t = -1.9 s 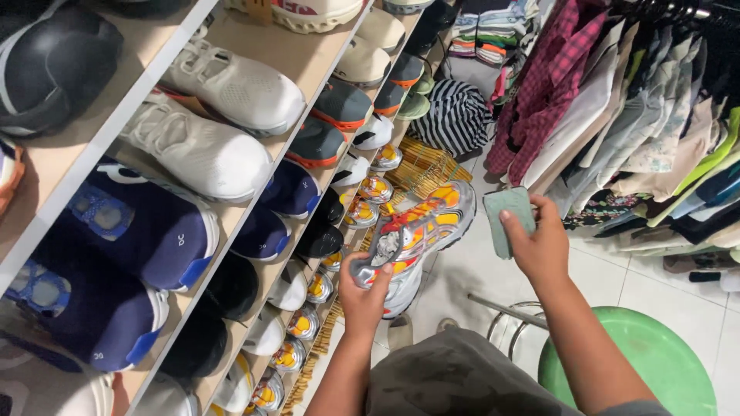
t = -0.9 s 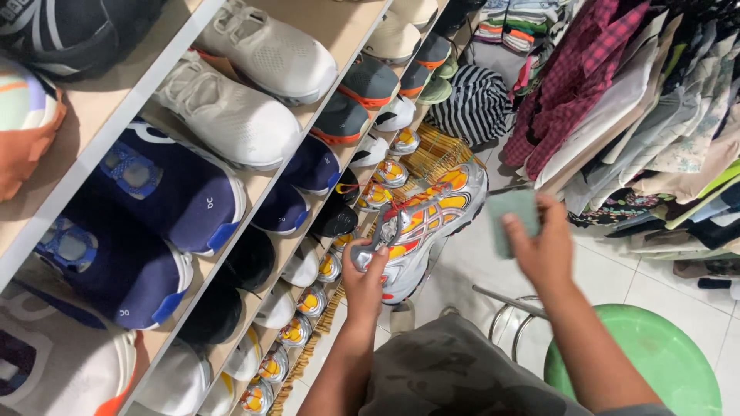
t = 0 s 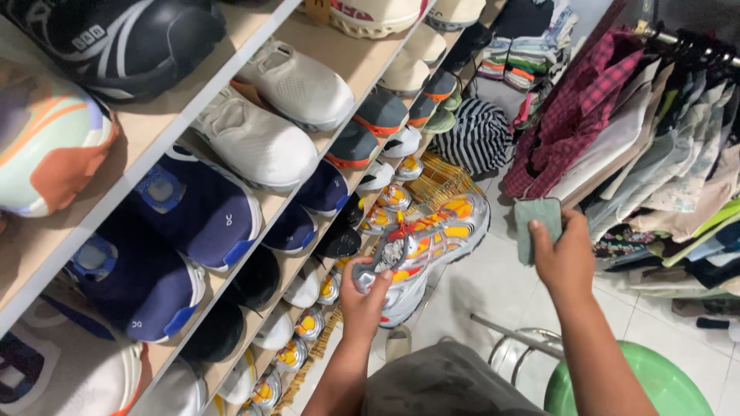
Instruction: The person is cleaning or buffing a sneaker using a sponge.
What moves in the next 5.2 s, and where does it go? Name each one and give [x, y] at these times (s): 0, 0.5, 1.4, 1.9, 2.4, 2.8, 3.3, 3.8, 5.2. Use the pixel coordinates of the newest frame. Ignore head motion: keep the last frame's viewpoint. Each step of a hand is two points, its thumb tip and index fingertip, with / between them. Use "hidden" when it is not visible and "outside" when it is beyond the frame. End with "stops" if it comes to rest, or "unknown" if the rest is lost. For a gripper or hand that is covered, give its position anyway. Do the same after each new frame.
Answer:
silver, yellow and red sneaker: [425, 246] [422, 250] [469, 272] [438, 252] [415, 249] [430, 243] [415, 249] [435, 269] [420, 238]
green-backed shoe sponge: [538, 229] [561, 218] [528, 231] [508, 238] [543, 255] [536, 247] [544, 249] hidden [468, 280]
left hand: [389, 271]/[374, 260] [376, 273]/[363, 261] [414, 306]/[417, 229] [422, 281]/[399, 238] [386, 279]/[354, 238] [391, 277]/[371, 237] [378, 283]/[350, 244] [391, 282]/[384, 224] [430, 277]/[419, 246]
right hand: [518, 229]/[544, 217] [561, 208]/[588, 191] [540, 259]/[508, 258] [514, 239]/[540, 214] [538, 256]/[559, 232] [532, 245]/[548, 229] [541, 245]/[565, 217] [509, 289]/[477, 286] [465, 298]/[462, 263]

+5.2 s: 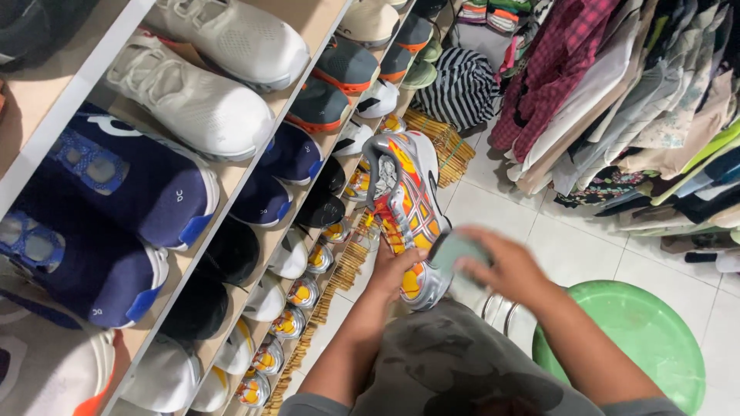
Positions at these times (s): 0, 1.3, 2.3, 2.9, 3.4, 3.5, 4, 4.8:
silver, yellow and red sneaker: [408, 214] [428, 244] [426, 235] [403, 225] [422, 233] [422, 235] [429, 238] [456, 212]
green-backed shoe sponge: [458, 253] [490, 222] [490, 218] [461, 263] [520, 175] [515, 192] [524, 196] [514, 232]
left hand: [420, 253]/[408, 222] [398, 295]/[420, 256] [432, 275]/[417, 236] [409, 259]/[374, 229] [423, 275]/[397, 238] [422, 274]/[398, 237] [419, 283]/[400, 240] [410, 258]/[417, 236]
right hand: [455, 272]/[451, 236] [494, 191]/[493, 172] [487, 216]/[495, 189] [462, 282]/[447, 248] [498, 205]/[504, 176] [503, 209]/[521, 181] [530, 187]/[538, 166] [496, 258]/[491, 211]

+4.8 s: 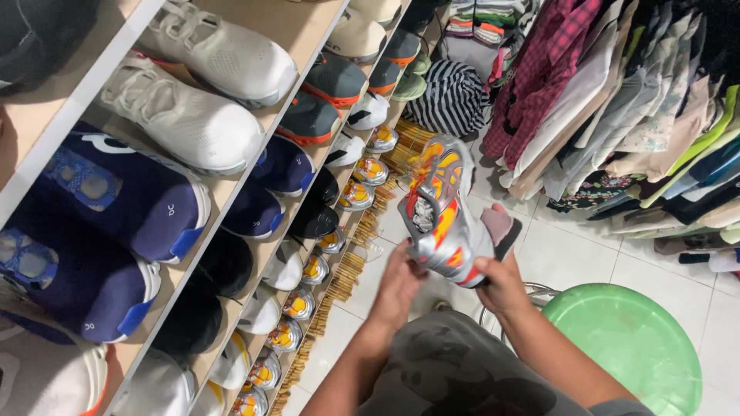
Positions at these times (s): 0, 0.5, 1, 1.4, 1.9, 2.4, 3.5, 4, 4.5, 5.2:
silver, yellow and red sneaker: [444, 211] [418, 212] [407, 224] [409, 231] [409, 232] [409, 233] [434, 246] [426, 236] [419, 242] [413, 246]
green-backed shoe sponge: [501, 230] [473, 249] [488, 184] [503, 171] [435, 237] [423, 272] [512, 205] [475, 218] [482, 208] [449, 227]
left hand: [400, 258]/[408, 237] [402, 268]/[397, 230] [384, 278]/[381, 237] [381, 284]/[377, 240] [378, 281]/[376, 243] [375, 279]/[381, 246] [327, 264]/[361, 254] [372, 290]/[381, 262] [372, 299]/[378, 273] [402, 303]/[361, 252]
right hand: [482, 255]/[479, 210] [459, 261]/[472, 220] [486, 186]/[508, 151] [481, 186]/[497, 156] [446, 238]/[456, 203] [435, 270]/[436, 235] [506, 220]/[487, 204] [495, 212]/[515, 184] [470, 245]/[468, 210] [464, 223]/[478, 183]

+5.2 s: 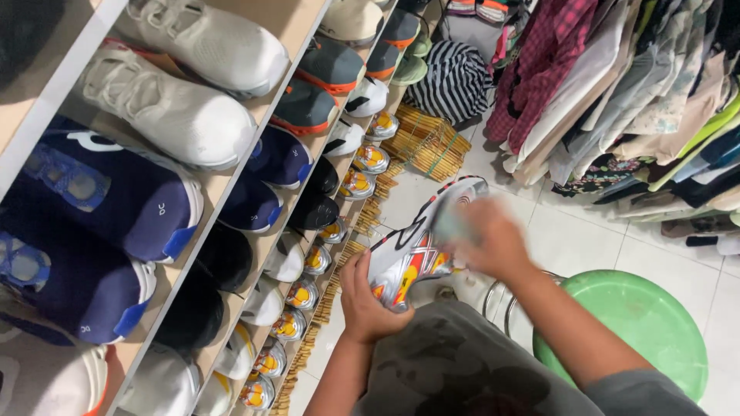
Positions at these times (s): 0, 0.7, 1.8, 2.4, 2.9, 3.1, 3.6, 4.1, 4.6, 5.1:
silver, yellow and red sneaker: [419, 245] [422, 244] [420, 239] [414, 257] [421, 250] [429, 242] [416, 234] [433, 230] [427, 236] [426, 237]
green-backed shoe sponge: [456, 224] [490, 197] [487, 193] [462, 212] [528, 190] [427, 252] [471, 222] [522, 179] [461, 218] [510, 176]
left hand: [408, 303]/[365, 252] [415, 290]/[379, 246] [411, 291]/[364, 251] [409, 303]/[368, 261] [405, 299]/[364, 263] [418, 297]/[379, 258] [398, 288]/[348, 243] [378, 277]/[372, 253] [384, 269]/[418, 272] [376, 279]/[395, 271]
right hand: [470, 220]/[485, 179] [474, 216]/[487, 188] [467, 223]/[471, 191] [464, 218]/[477, 185] [507, 191]/[527, 165] [436, 259]/[441, 218] [481, 223]/[491, 188] [508, 187]/[531, 161] [451, 251]/[443, 221] [494, 186]/[512, 156]

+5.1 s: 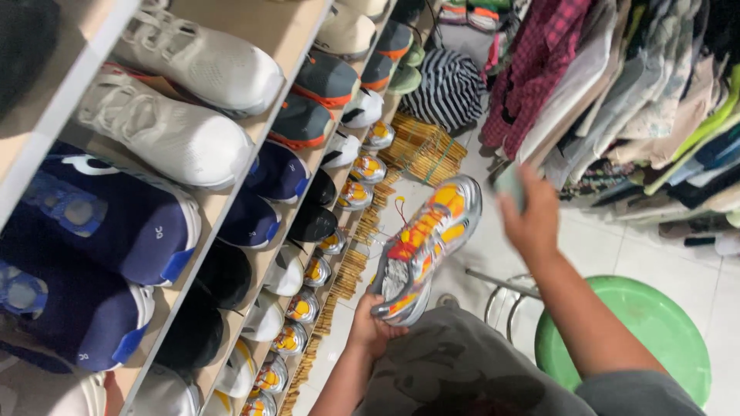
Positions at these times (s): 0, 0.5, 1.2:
green-backed shoe sponge: [509, 188] [488, 194] [462, 214]
left hand: [377, 292]/[396, 283] [373, 286]/[405, 288] [373, 270]/[416, 273]
right hand: [493, 198]/[510, 169] [474, 208]/[489, 180] [456, 247]/[468, 238]

